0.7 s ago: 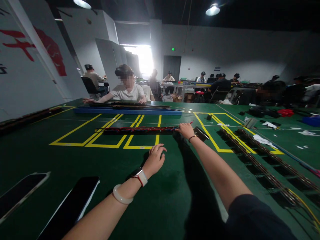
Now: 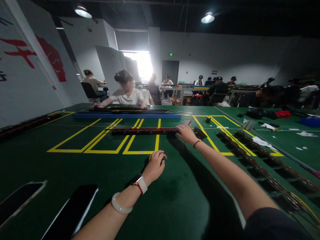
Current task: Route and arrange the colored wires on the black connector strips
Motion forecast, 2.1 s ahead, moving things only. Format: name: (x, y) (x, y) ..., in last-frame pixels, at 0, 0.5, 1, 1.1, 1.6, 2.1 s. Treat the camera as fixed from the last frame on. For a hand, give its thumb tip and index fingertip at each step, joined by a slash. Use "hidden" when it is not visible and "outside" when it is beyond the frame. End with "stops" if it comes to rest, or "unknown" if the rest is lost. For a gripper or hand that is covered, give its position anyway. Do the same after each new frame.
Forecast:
black connector strip with yellow wires: (250, 162) (250, 162) (257, 165) (256, 165) (246, 152) (164, 156)
left hand: (164, 160)/(167, 160) (165, 161)/(168, 161) (165, 161)/(168, 161) (165, 161)/(169, 161) (167, 163)/(171, 162) (194, 207)/(193, 203)

